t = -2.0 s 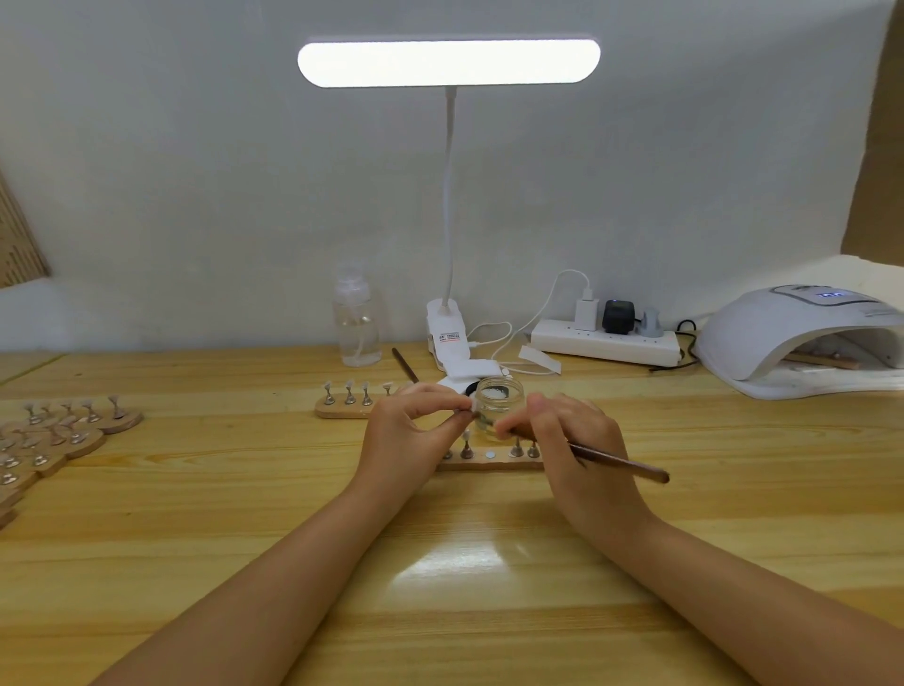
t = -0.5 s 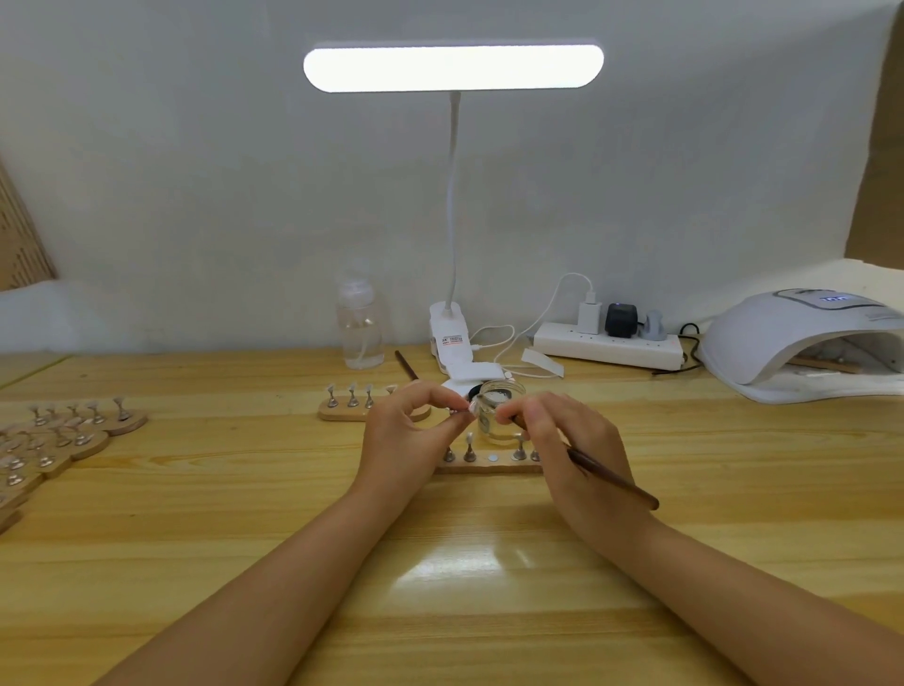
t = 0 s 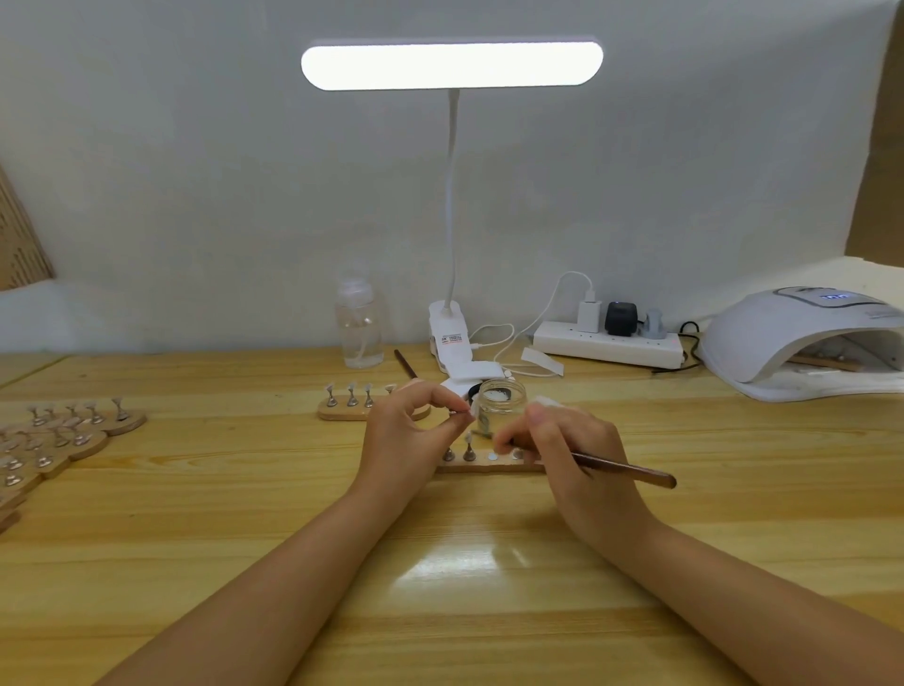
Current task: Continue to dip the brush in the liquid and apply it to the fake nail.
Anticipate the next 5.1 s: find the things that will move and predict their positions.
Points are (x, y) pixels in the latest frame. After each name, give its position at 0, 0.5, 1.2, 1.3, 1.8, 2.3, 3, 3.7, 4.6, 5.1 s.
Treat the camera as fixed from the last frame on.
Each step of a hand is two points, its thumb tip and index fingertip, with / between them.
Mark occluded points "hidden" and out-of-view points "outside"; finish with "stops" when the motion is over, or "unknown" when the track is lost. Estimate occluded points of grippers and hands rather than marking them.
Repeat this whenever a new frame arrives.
brown nail brush: (586, 460) (600, 436) (614, 420) (614, 420) (616, 420) (601, 418) (608, 420) (544, 345) (608, 348) (581, 424)
metal stand with fake nail: (468, 410) (474, 407) (495, 442) stops
metal stand with fake nail: (518, 453) (518, 453) (518, 453) (518, 453) (518, 453) (522, 441) (467, 393) (464, 398) stops
left hand: (474, 413)/(470, 410) (482, 413)/(486, 404) (508, 439)/(499, 438) (510, 442)/(498, 441) (514, 448)/(491, 423) (538, 435)/(527, 412) (478, 394)/(475, 386) (470, 399)/(477, 390) stops
right hand: (532, 400)/(489, 437) (564, 380)/(519, 415) (588, 366)/(541, 399) (587, 367)/(539, 400) (589, 367)/(540, 397) (580, 363)/(542, 392) (545, 377)/(538, 388) (487, 349)/(520, 375) (563, 313)/(563, 348) (520, 367)/(496, 399)

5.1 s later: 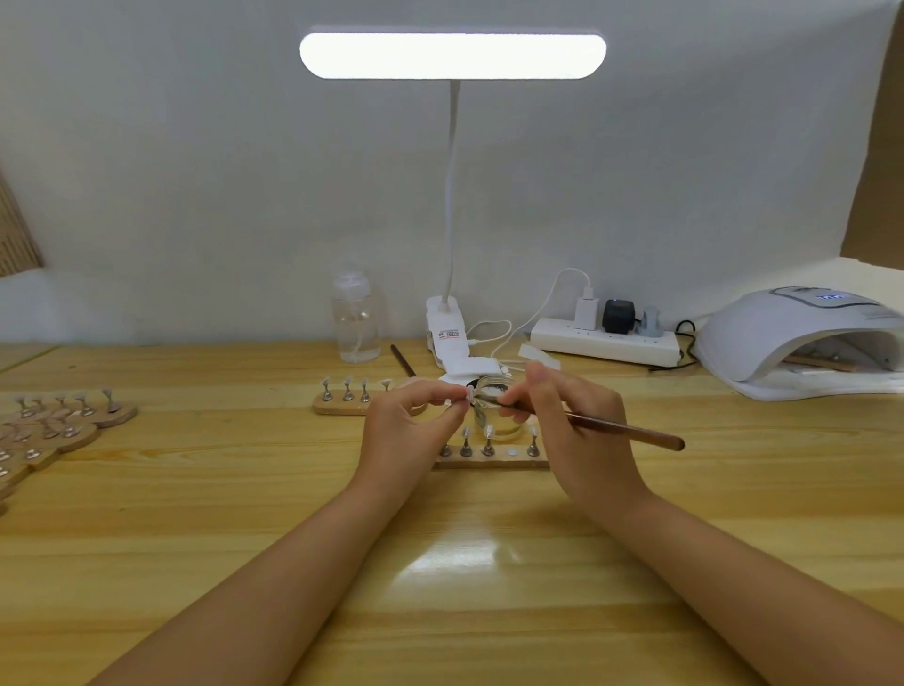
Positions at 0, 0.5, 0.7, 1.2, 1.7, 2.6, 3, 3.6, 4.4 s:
right hand: (519, 362)/(495, 394) (514, 365)/(489, 400) (516, 362)/(491, 394) (512, 361)/(488, 393) (516, 358)/(491, 395) (541, 365)/(502, 399) (515, 375)/(487, 406) (520, 370)/(489, 407) (525, 365)/(502, 369)

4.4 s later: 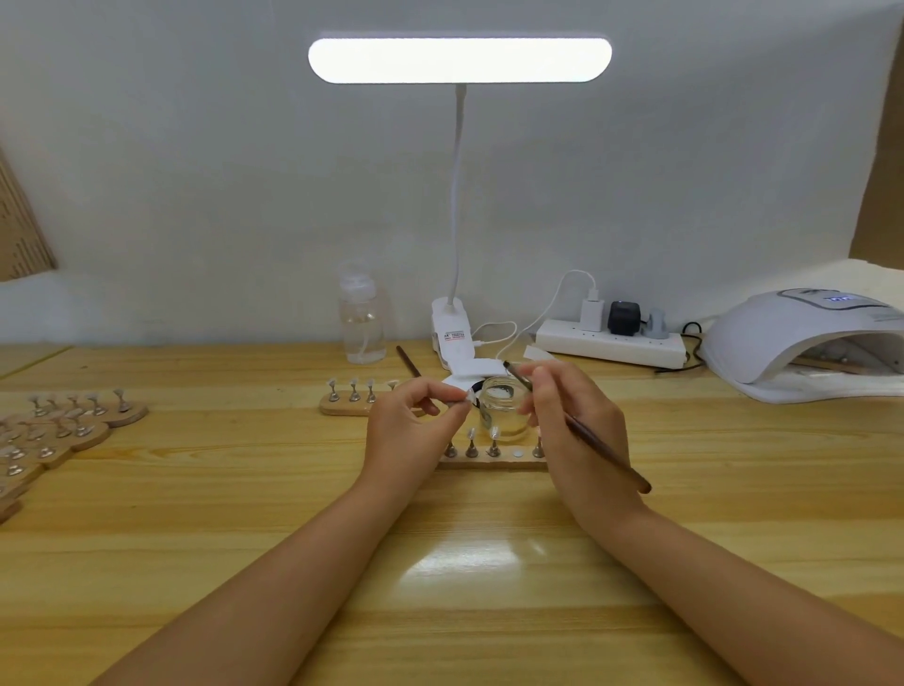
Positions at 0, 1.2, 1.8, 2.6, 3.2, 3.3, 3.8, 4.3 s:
right hand: (530, 367)/(508, 371) (527, 368)/(498, 410) (524, 375)/(495, 411) (520, 378)/(495, 408) (521, 375)/(495, 416) (513, 375)/(491, 408) (527, 372)/(499, 414) (531, 372)/(498, 415)

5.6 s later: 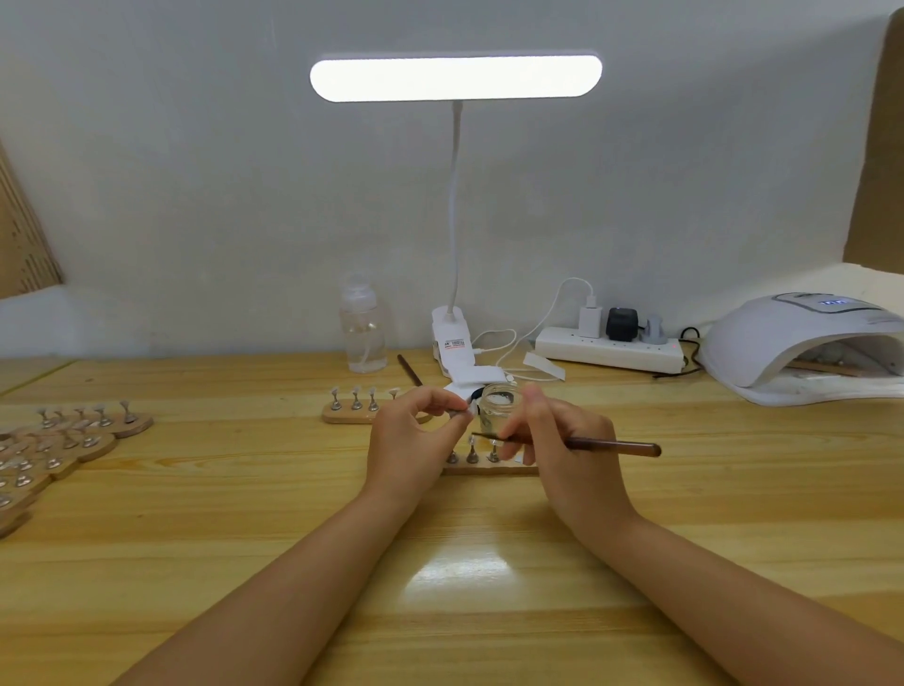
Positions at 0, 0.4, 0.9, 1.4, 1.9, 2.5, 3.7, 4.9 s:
brown nail brush: (568, 443) (565, 438) (572, 439) (551, 433) (551, 438) (575, 437) (593, 427) (593, 439)
metal stand with fake nail: (468, 410) (469, 411) (467, 406) (484, 402) (497, 414) (519, 446) stops
left hand: (473, 409)/(472, 407) (472, 411)/(471, 408) (471, 407)/(469, 407) (489, 415)/(493, 403) (502, 427)/(508, 410) (500, 463)/(484, 402) (511, 472)/(497, 416) (500, 467)/(488, 414)
right hand: (519, 385)/(493, 429) (527, 380)/(498, 414) (531, 383)/(497, 418) (479, 408)/(491, 394) (488, 413)/(498, 403) (512, 433)/(518, 424) (535, 415)/(543, 407) (530, 448)/(533, 432)

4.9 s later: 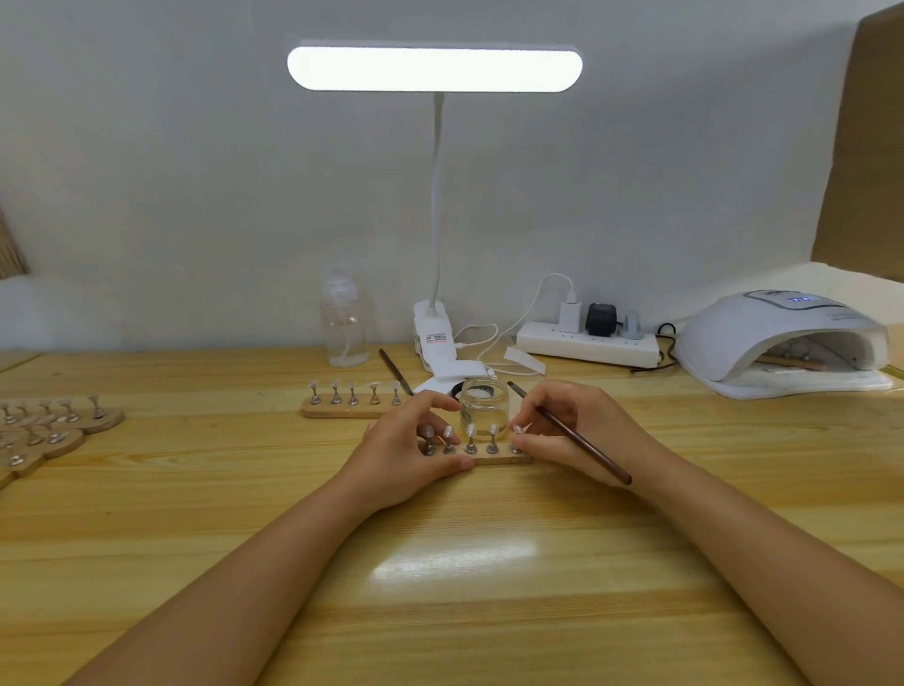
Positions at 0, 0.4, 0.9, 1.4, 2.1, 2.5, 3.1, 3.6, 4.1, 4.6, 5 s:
brown nail brush: (569, 431) (565, 434) (563, 426) (604, 373) (573, 367) (544, 394) (549, 414) (549, 436) (532, 460) (514, 466) (514, 467)
wooden nail stand holder: (470, 457) (461, 455) (425, 464) (428, 468) (428, 468) (428, 468) (428, 468) (428, 468) (445, 473) stops
metal stand with fake nail: (470, 443) (460, 441) (423, 449) (428, 455) (428, 455) (428, 455) hidden hidden hidden hidden hidden
metal stand with fake nail: (493, 443) (482, 441) (446, 450) (451, 455) (451, 455) (451, 455) hidden hidden hidden (449, 441) (450, 441)
left hand: (479, 459)/(467, 407) (466, 456)/(459, 409) (427, 463)/(431, 425) (464, 414)/(456, 434) (481, 440)/(472, 444) (477, 382)/(482, 391) (490, 391)/(479, 393) (486, 451)/(477, 411) (494, 452)/(480, 456) (496, 459)/(474, 439) (491, 455)/(476, 434)
right hand: (508, 441)/(511, 424) (507, 437)/(508, 427) (504, 406)/(509, 407) (573, 326)/(526, 354) (533, 325)/(522, 351) (487, 363)/(483, 357) (482, 379)/(489, 362) (484, 422)/(487, 411) (472, 447)/(476, 435) stops

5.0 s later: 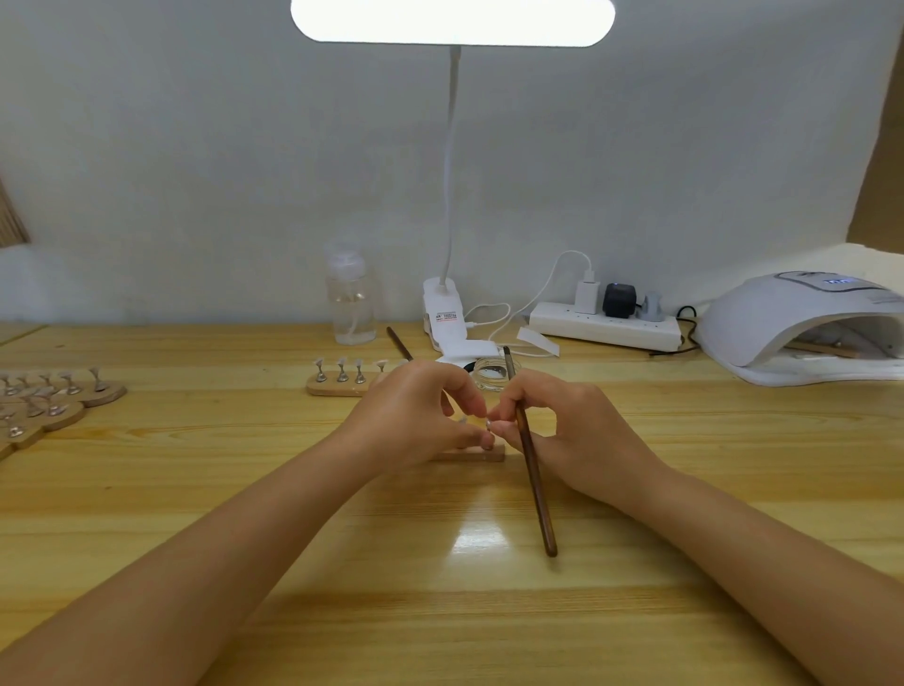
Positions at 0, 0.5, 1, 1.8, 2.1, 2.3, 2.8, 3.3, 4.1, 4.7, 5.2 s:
brown nail brush: (530, 451) (528, 445) (619, 339) (523, 330) (568, 306) (580, 306) (611, 352) (598, 411) (600, 402) (602, 394) (602, 394)
left hand: (505, 438)/(490, 416) (503, 438)/(500, 422) (501, 434)/(491, 416) (508, 440)/(496, 392) (510, 439)/(495, 391) (510, 438)/(496, 389) (494, 445)/(481, 384) (513, 440)/(498, 390) (512, 430)/(503, 386) stops
right hand: (487, 426)/(495, 419) (487, 427)/(497, 413) (555, 324)/(532, 340) (474, 344)/(500, 347) (519, 301)/(540, 321) (534, 301)/(552, 322) (541, 338)/(543, 345) (545, 367)/(519, 408) (550, 355)/(523, 405) (557, 346)/(527, 400) (559, 344)/(531, 403)

